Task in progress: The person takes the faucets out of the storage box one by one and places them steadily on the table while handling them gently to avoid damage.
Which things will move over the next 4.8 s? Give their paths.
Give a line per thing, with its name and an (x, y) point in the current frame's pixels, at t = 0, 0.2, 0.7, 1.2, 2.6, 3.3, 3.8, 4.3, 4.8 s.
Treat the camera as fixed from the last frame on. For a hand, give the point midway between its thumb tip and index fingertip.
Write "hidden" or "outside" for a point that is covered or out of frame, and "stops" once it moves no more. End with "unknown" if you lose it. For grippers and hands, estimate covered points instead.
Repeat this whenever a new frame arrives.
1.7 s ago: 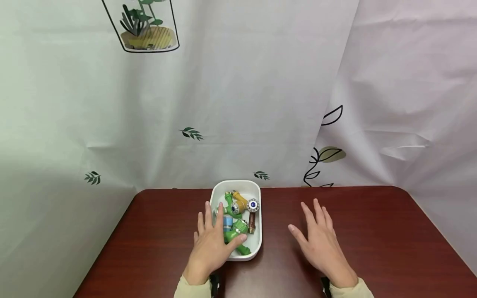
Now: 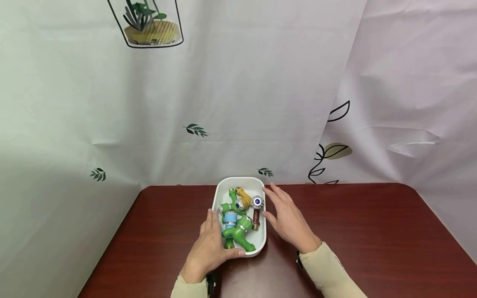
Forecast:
brown faucet: (256, 213) (256, 213) (256, 213) (256, 213) (254, 212) (258, 201) (263, 197) (269, 196) (278, 195)
right hand: (261, 203) (256, 203) (248, 210) (248, 209) (249, 206) (257, 199) (267, 196) (276, 195) (284, 196)

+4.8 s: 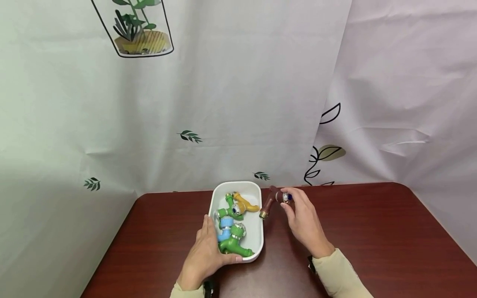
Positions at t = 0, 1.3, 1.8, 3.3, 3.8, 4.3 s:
brown faucet: (273, 199) (276, 207) (275, 211) stops
right hand: (279, 199) (282, 206) (279, 211) (280, 214) (283, 214) (285, 214)

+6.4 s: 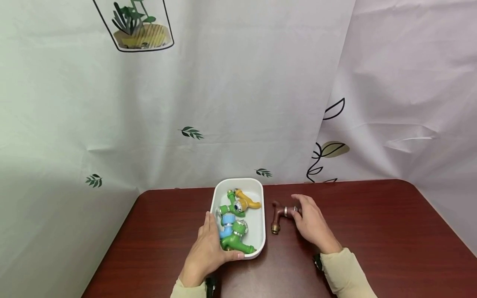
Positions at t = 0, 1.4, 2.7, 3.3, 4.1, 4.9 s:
right hand: (291, 205) (258, 217) (238, 230) stops

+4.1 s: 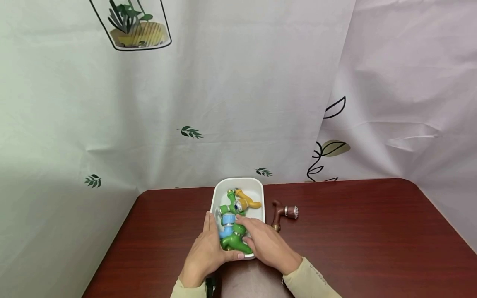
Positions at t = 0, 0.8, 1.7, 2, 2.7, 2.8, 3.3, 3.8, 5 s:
green faucet: (236, 238) (238, 236) (238, 234) (238, 231) (241, 222) (242, 221) (248, 219) (254, 214) (269, 204)
right hand: (236, 233) (236, 233) (238, 232) (240, 229) (246, 222) (247, 220) (252, 217) (258, 213) (275, 204)

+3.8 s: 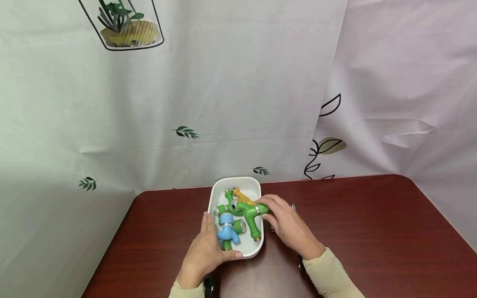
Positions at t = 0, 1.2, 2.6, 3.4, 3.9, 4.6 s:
green faucet: (251, 214) (266, 203) (284, 203) (291, 204) (295, 206) (300, 207)
right hand: (255, 212) (272, 203) (290, 203) (299, 204) (303, 205) (308, 208)

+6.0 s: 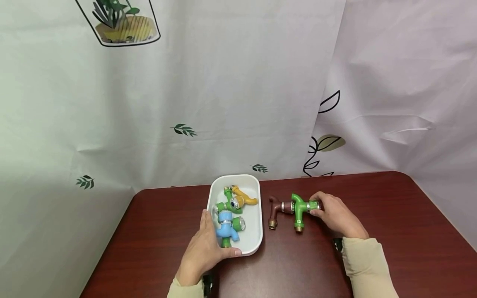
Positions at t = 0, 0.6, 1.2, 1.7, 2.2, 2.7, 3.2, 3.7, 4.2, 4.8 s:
right hand: (309, 209) (310, 211) (309, 209) (309, 209) (310, 209) (310, 205) (308, 198) (294, 198) (281, 200) (266, 207)

